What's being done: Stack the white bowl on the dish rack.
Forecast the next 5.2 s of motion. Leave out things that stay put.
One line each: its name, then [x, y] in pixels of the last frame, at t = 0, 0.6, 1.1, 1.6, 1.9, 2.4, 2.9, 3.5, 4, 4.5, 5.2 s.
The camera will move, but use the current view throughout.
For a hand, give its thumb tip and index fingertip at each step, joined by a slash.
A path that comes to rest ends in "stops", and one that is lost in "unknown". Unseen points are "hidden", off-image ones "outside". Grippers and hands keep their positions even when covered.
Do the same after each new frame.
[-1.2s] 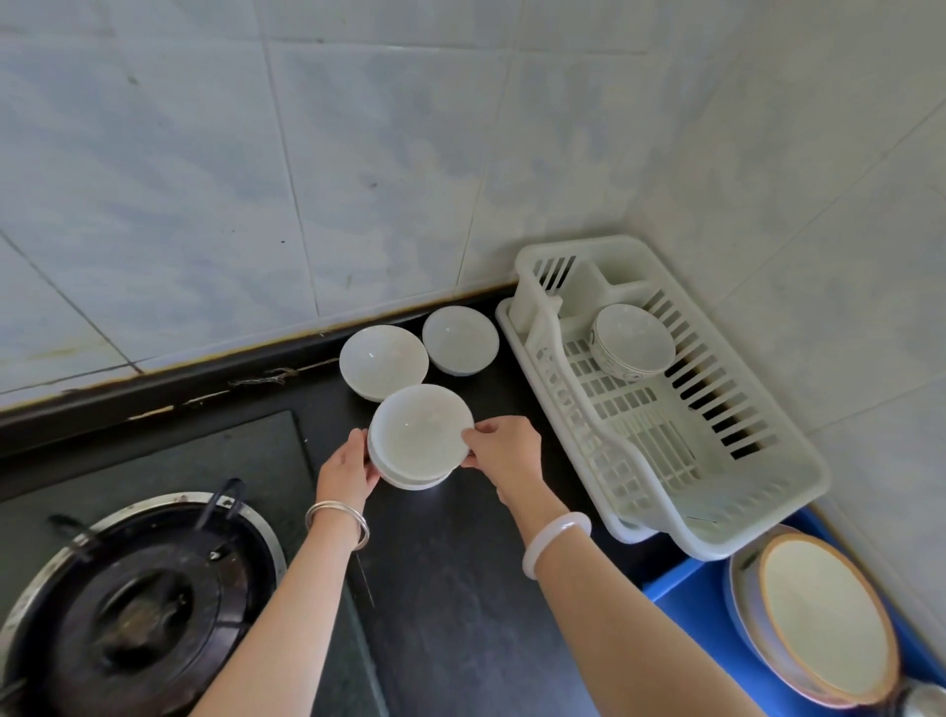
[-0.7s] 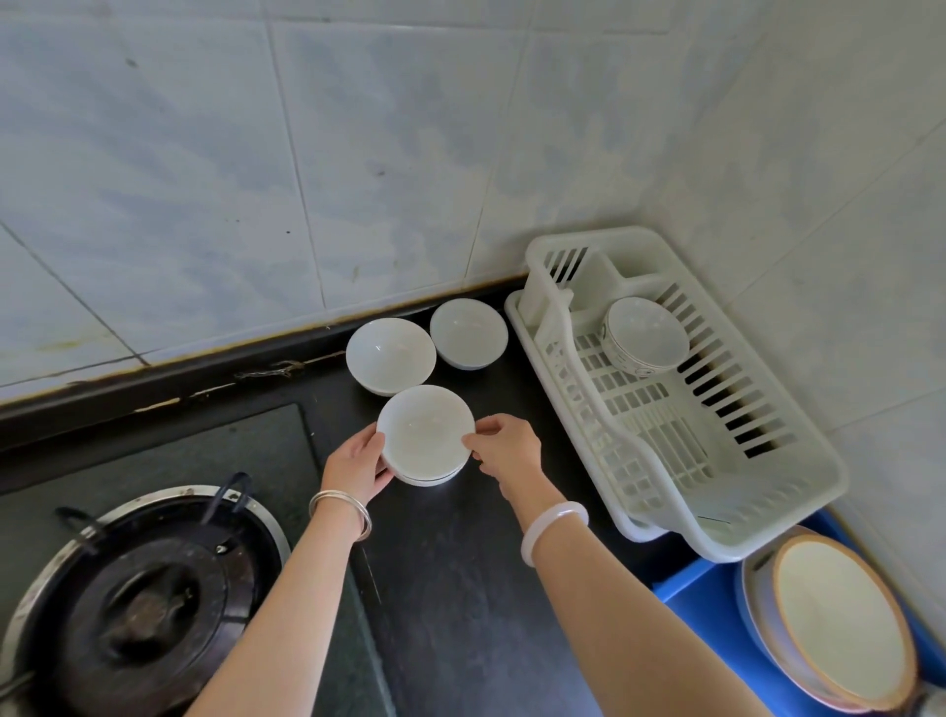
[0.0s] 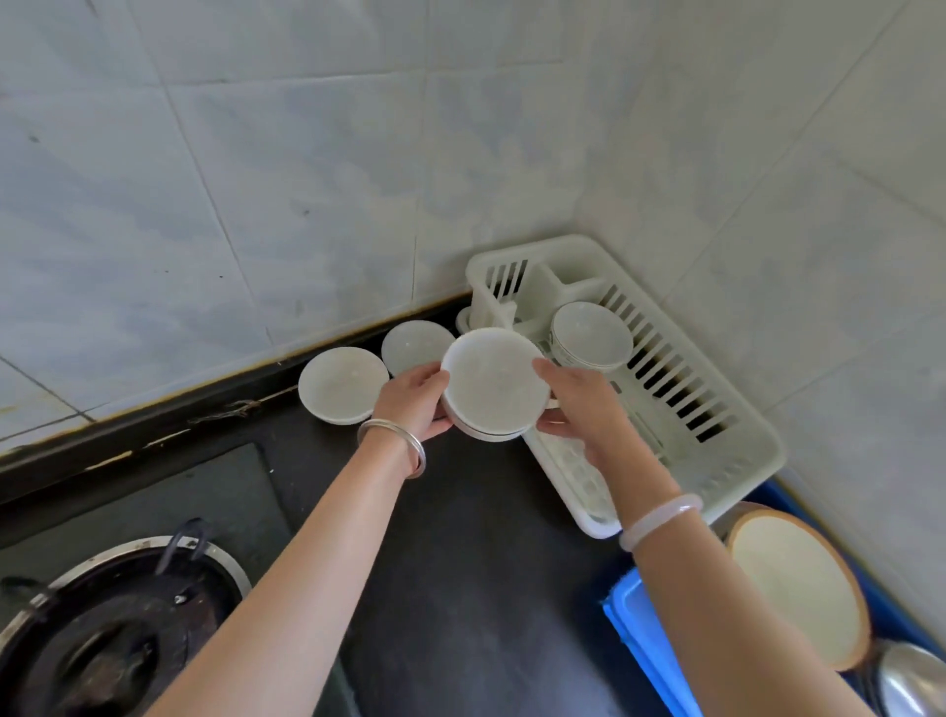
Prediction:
stack of white bowls: [494, 383] [666, 412] [665, 422] [672, 423] [664, 423] stops
white bowl: [415, 347] [415, 347] [415, 347] [415, 347] [415, 347] [415, 347] [422, 353] [357, 356] [346, 376] [360, 371] [587, 343]
white bowl: [343, 384] [343, 384] [343, 384] [343, 384] [343, 384] [343, 384] [348, 385] [344, 395] [347, 396] [360, 387] [581, 357]
left hand: [446, 373]/[450, 362] [629, 406]/[631, 398] [631, 416]/[629, 410] [638, 411]/[635, 405] [623, 378]/[631, 383] [397, 396]/[380, 373] [325, 411]/[297, 380] [302, 389]/[305, 376] [309, 389]/[302, 377] [319, 378]/[315, 366] [544, 332]/[546, 324]
right hand: [535, 362]/[538, 370] [700, 378]/[689, 403] [690, 391]/[689, 416] [712, 402]/[708, 425] [688, 383]/[672, 388] [473, 381]/[469, 395] [446, 380]/[445, 373] [399, 363]/[398, 363] [381, 380]/[385, 381] [399, 385]/[397, 366] [616, 372]/[622, 361]

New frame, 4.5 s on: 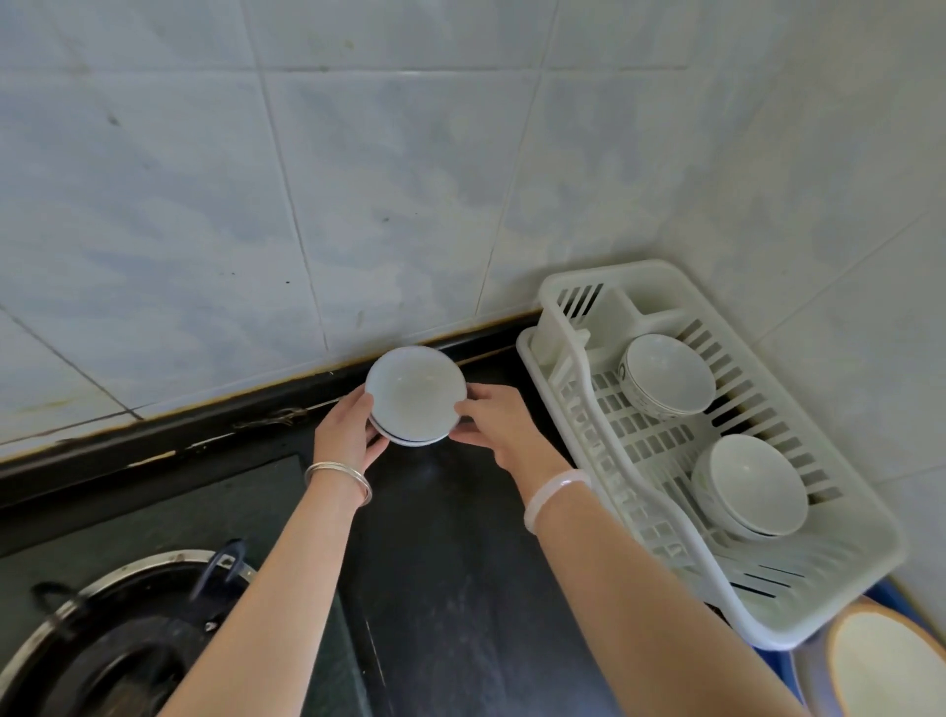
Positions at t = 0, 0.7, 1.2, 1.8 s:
white bowl: [415, 392] [679, 390] [670, 435] [662, 445]
white bowl: [412, 408] [664, 402] [656, 444] [649, 452]
left hand: [372, 397]/[368, 382] [628, 372]/[626, 362] [626, 407]/[630, 399] [647, 412]/[627, 405]
right hand: [456, 412]/[454, 389] [710, 428]/[713, 413] [682, 475]/[688, 470] [688, 475]/[684, 477]

